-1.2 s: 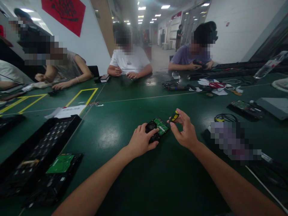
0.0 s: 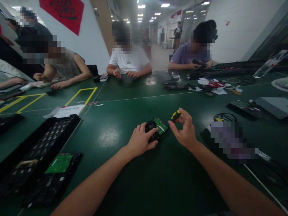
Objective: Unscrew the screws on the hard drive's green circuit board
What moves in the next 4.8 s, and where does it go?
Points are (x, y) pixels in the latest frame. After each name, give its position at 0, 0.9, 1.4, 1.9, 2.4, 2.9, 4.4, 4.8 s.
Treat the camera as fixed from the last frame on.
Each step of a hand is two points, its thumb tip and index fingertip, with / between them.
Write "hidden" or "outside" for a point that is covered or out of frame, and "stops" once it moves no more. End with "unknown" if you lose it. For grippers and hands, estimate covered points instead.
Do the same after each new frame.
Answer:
right hand: (170, 122)/(180, 108) (171, 122)/(179, 108) (171, 122)/(178, 109) (175, 120)/(176, 109) (173, 112)/(171, 107) (169, 115)/(170, 109) (169, 125)/(174, 113) (169, 125)/(175, 113)

